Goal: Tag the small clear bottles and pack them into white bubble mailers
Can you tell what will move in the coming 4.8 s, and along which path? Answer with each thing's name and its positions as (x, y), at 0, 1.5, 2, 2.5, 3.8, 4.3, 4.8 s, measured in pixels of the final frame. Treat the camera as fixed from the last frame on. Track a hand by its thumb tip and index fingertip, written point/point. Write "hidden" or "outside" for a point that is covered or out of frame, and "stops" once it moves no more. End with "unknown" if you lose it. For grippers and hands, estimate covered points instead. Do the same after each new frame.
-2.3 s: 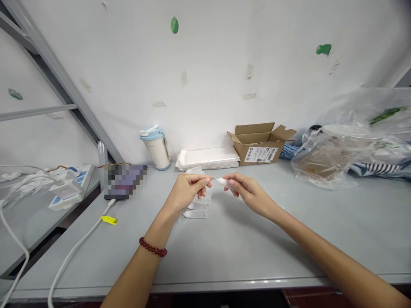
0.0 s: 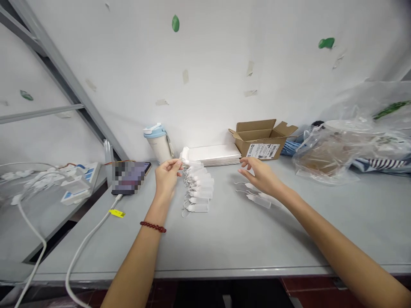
small clear bottle with white cap: (253, 187) (232, 175) (230, 176) (230, 174) (229, 177) (229, 177) (230, 181)
left hand: (184, 160)/(182, 161) (213, 172)/(212, 166) (213, 168)/(213, 175) (213, 170)/(213, 175) (216, 171)/(217, 177) (216, 171)/(217, 177) (219, 179)/(218, 186)
right hand: (240, 170)/(238, 164) (233, 174)/(225, 176) (233, 170)/(227, 176) (235, 171)/(229, 175) (233, 173)/(227, 177) (234, 173)/(227, 178) (233, 177)/(227, 181)

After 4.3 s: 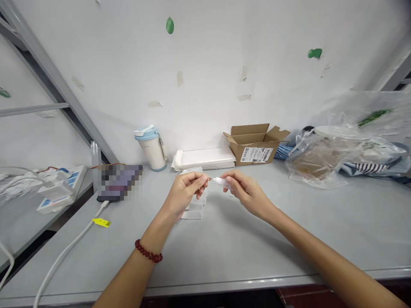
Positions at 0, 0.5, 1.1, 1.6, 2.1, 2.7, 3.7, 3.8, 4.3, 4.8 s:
small clear bottle with white cap: (223, 182) (224, 186) (205, 168) (192, 167) (193, 168) hidden hidden hidden hidden hidden
small clear bottle with white cap: hidden hidden hidden (254, 205) (252, 202) (238, 189) (236, 184) (234, 185) (228, 187) (228, 188)
left hand: (209, 176)/(211, 182) (213, 184)/(212, 192) (192, 169)/(193, 172) (180, 166)/(181, 165) (173, 165)/(178, 168) (203, 177)/(206, 176) (214, 182)/(217, 183) (214, 181)/(216, 186) stops
right hand: (228, 177)/(222, 182) (227, 182)/(221, 186) (227, 179)/(224, 173) (240, 193)/(240, 187) (248, 207)/(246, 198) (234, 190)/(232, 192) (230, 188)/(231, 186) (228, 188)/(229, 186) (223, 190)/(223, 187) (223, 190)/(222, 187)

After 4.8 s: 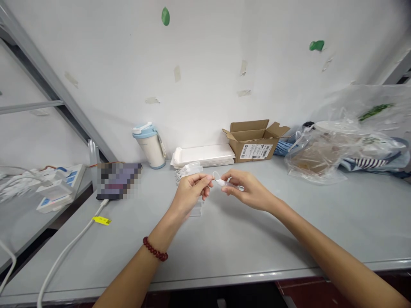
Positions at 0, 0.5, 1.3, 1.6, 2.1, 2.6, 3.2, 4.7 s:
small clear bottle with white cap: (227, 185) (227, 184) (227, 186) (226, 185) (194, 165) (194, 169) stops
small clear bottle with white cap: hidden hidden hidden hidden hidden (250, 186) (250, 184) (223, 183)
left hand: (213, 176)/(214, 184) (211, 175)/(214, 181) (216, 179)/(215, 187) (215, 180)/(216, 188) (182, 165)/(182, 171) (185, 171)/(184, 176) unknown
right hand: (222, 188)/(222, 184) (223, 187)/(222, 184) (221, 188)/(222, 187) (222, 187)/(222, 186) (232, 177)/(231, 177) (254, 183)/(244, 180) (250, 187)/(243, 183) (222, 184)/(211, 181)

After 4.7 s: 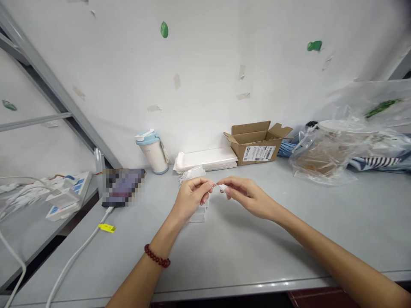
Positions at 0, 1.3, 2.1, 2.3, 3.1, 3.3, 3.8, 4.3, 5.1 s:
small clear bottle with white cap: (226, 188) (226, 191) (226, 189) (222, 189) (199, 198) (200, 198) (199, 185) stops
white bubble mailer: (206, 157) (206, 157) (206, 157) (206, 157) (206, 157) (206, 157) (206, 157) (204, 158) (210, 169)
left hand: (213, 181)/(213, 192) (217, 186)/(216, 195) (215, 183)/(212, 197) (207, 182)/(204, 193) (187, 194)/(184, 203) (187, 194)/(182, 203) (187, 181)/(186, 190) (173, 172)/(176, 182) (181, 171)/(178, 174)
right hand: (224, 189)/(214, 186) (225, 190)/(218, 186) (224, 192)/(218, 186) (224, 194)/(216, 186) (229, 186)/(223, 182) (228, 188)/(222, 183) (228, 187)/(222, 183) (225, 164)/(222, 163) (231, 184)/(227, 181)

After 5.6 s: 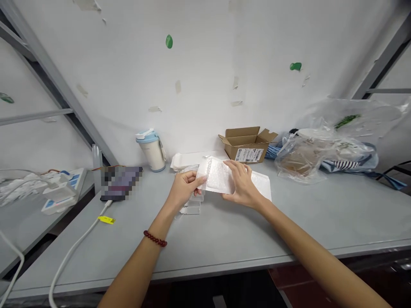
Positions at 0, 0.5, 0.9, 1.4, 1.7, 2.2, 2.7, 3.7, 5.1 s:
small clear bottle with white cap: (192, 171) (192, 171) (192, 171) (192, 171) (191, 171) (187, 165) (203, 170) hidden hidden
white bubble mailer: (234, 180) (234, 175) (238, 174) (241, 174) (240, 175) (241, 176) (239, 175) (244, 184) (238, 178)
left hand: (208, 178)/(205, 182) (203, 174)/(199, 182) (176, 166)/(178, 172) (187, 173)/(185, 166) (186, 173)/(185, 168) (187, 165)/(176, 164) (200, 171)/(196, 172) (193, 168)/(199, 171) (206, 176)/(209, 172)
right hand: (222, 193)/(223, 164) (225, 184)/(223, 166) (229, 177)/(224, 166) (231, 175)/(227, 167) (230, 178)/(226, 169) (229, 178)/(227, 167) (226, 178)/(227, 168) (227, 192)/(229, 168) (234, 185)/(229, 170)

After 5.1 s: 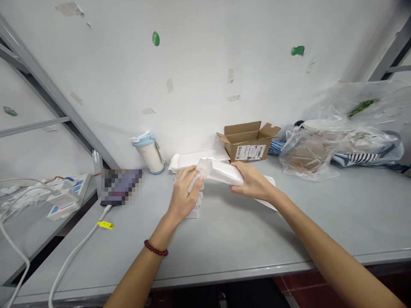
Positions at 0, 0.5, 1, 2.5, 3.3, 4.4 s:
white bubble mailer: (236, 178) (235, 177) (234, 176) (231, 176) (230, 179) (226, 179)
left hand: (201, 178)/(205, 174) (198, 178)/(202, 173) (202, 180)/(208, 178) (189, 170)/(184, 171) (198, 177)/(201, 170) (202, 181)/(201, 178)

